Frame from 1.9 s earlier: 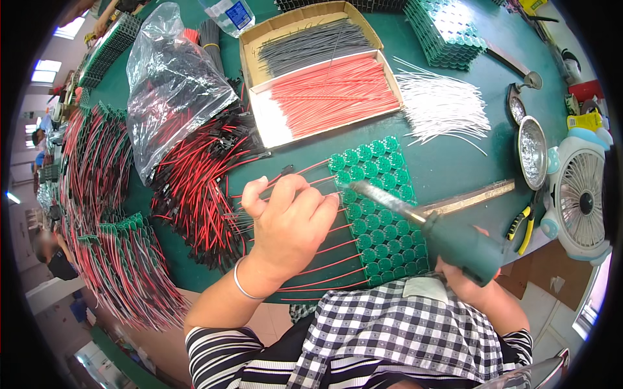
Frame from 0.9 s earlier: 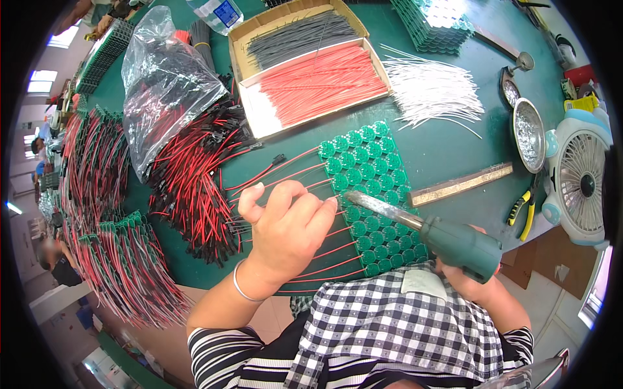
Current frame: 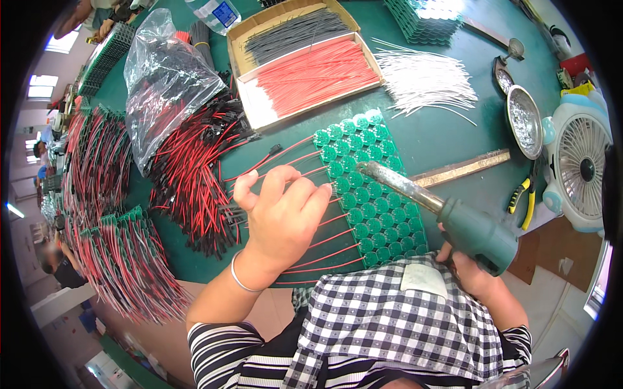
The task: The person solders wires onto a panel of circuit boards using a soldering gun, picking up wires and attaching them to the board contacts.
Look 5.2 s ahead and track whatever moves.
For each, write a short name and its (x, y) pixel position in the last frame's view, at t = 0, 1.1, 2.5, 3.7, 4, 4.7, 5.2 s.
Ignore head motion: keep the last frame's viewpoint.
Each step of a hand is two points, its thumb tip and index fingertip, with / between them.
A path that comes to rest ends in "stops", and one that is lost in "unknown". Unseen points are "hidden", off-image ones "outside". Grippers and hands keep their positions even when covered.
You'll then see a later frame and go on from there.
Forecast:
green soldering gun: (459, 222) (435, 239) (463, 256) (479, 252) (461, 263) (453, 265) (471, 265)
small bunch of gray wires: (241, 213) (248, 225) (258, 243) (263, 246) (267, 250) stops
left hand: (318, 195)/(323, 192) (324, 209)/(331, 207) (332, 228)/(338, 224) (340, 231)/(346, 226) (343, 240)/(350, 235) (342, 237)/(350, 235) (343, 243)/(350, 239)
right hand: (448, 252)/(443, 243) (440, 258)/(431, 246) (451, 279)/(446, 270) (468, 278)/(459, 251) (453, 282)/(450, 273) (450, 282)/(446, 274) (459, 285)/(454, 269)

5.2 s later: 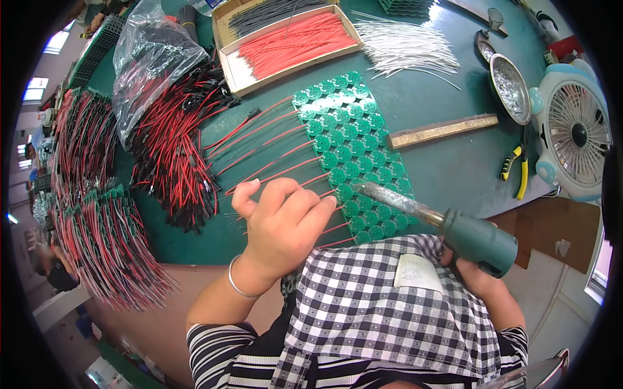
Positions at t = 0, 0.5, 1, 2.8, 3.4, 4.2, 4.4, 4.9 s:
green soldering gun: (462, 233) (451, 243) (444, 246) (470, 244) (455, 255) (497, 220) (509, 205) (535, 162)
small bunch of gray wires: (239, 215) (246, 226) hidden (253, 243) hidden hidden hidden hidden
right hand: (452, 255)/(444, 238) (445, 264)/(442, 254) (440, 269)/(436, 250) (458, 267)/(455, 248) (452, 278)/(448, 262) (487, 257)/(483, 219) (502, 240)/(497, 199) (526, 186)/(518, 160)

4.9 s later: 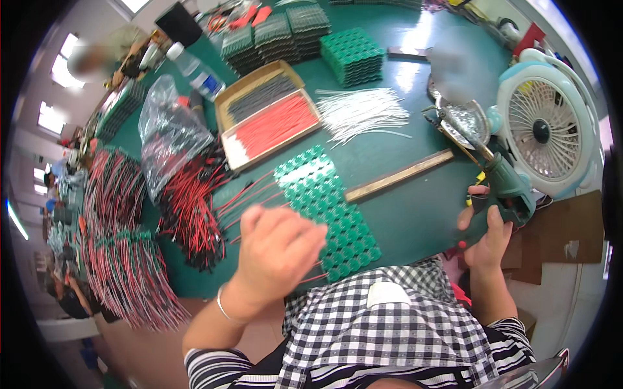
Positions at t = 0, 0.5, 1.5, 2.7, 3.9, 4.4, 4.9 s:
green soldering gun: (499, 180) (512, 212) (517, 204) (383, 130) (442, 166) (470, 213) (427, 240)
small bunch of white wires: hidden hidden (366, 91) (375, 230) (265, 253) (256, 211) (258, 217)
left hand: (318, 241)/(325, 230) (355, 98)/(362, 93) (359, 92)/(350, 90) (369, 240)/(381, 231) (268, 252)/(275, 247) (286, 213)/(293, 209) (296, 212)/(303, 207)
right hand: (492, 207)/(484, 185) (501, 237)/(491, 214) (506, 231)/(504, 203) (383, 181)/(385, 152) (433, 207)/(433, 176) (469, 249)/(462, 216) (416, 271)/(416, 242)

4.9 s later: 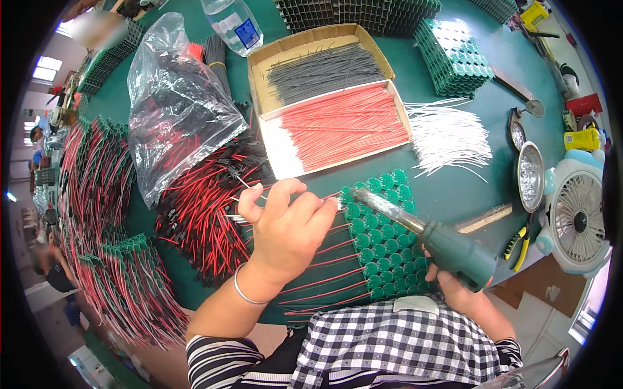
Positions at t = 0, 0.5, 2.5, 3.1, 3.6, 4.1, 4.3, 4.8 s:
green soldering gun: (443, 245) (438, 250) (437, 257) (457, 249) (445, 260) (438, 261) (452, 256) (540, 225)
small bunch of white wires: (277, 213) (279, 210) (288, 222) (286, 214) (296, 237) (297, 237) (296, 237) (294, 232)
left hand: (322, 209)/(330, 205) (323, 208)/(331, 204) (330, 220)/(339, 216) (330, 217)/(337, 213) (338, 229)/(345, 227) (338, 227)/(345, 227) (338, 227)/(344, 226) (332, 223)/(339, 222)
right hand: (433, 273)/(432, 246) (431, 271)/(425, 251) (431, 282)/(427, 264) (447, 271)/(443, 262) (437, 281)/(432, 267) (432, 285)/(430, 268) (440, 282)/(436, 271) (530, 249)/(532, 231)

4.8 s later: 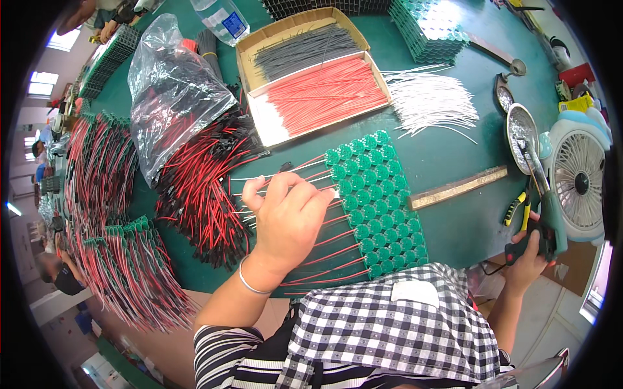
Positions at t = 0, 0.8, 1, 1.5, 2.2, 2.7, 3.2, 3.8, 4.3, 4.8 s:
green soldering gun: (547, 209) (445, 244) (440, 243) (468, 231) (443, 254) (441, 255) (448, 254) (508, 213) (432, 254) (431, 257)
small bunch of white wires: (281, 208) (290, 219) (290, 219) (290, 217) (294, 227) stops
left hand: (321, 200)/(328, 198) (331, 212)/(339, 209) (331, 212)/(339, 209) (330, 210)/(337, 207) (335, 222)/(342, 218) (334, 222)/(342, 220) stops
right hand: (536, 235)/(539, 216) (436, 272)/(432, 254) (434, 274)/(432, 252) (455, 258)/(449, 238) (439, 275)/(433, 267) (437, 274)/(431, 265) (440, 272)/(435, 258) (496, 235)/(495, 212) (425, 272)/(421, 261) (426, 272)/(423, 260)

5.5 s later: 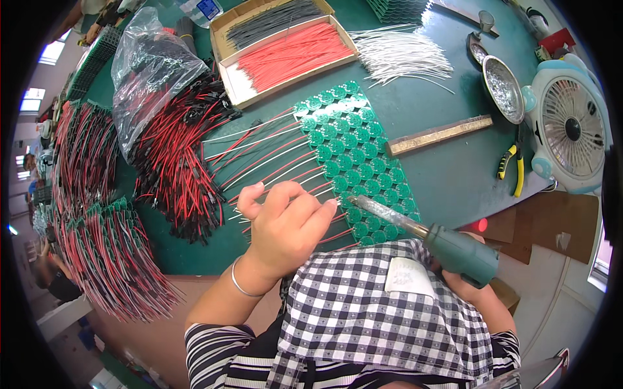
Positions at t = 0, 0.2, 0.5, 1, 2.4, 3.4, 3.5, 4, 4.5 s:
green soldering gun: (446, 246) (442, 245) (441, 246) (465, 235) (456, 240) (442, 246) (441, 249) (477, 221) (499, 186)
small bunch of white wires: (280, 214) (281, 213) (282, 214) (281, 213) (287, 223) (292, 230) (292, 231) (288, 229) (270, 161)
left hand: (322, 209)/(329, 205) (322, 210)/(330, 206) (323, 210)/(331, 207) (321, 209)/(330, 207) (323, 217)/(335, 214) (326, 228)/(338, 225) (327, 229)/(338, 226) (325, 226)/(336, 224) (320, 211)/(327, 196)
right hand: (437, 265)/(430, 250) (436, 265)/(427, 250) (436, 265)/(428, 250) (446, 261)/(442, 245) (446, 271)/(438, 247) (438, 269)/(433, 256) (439, 272)/(436, 255) (473, 253)/(466, 213) (500, 214)/(481, 186)

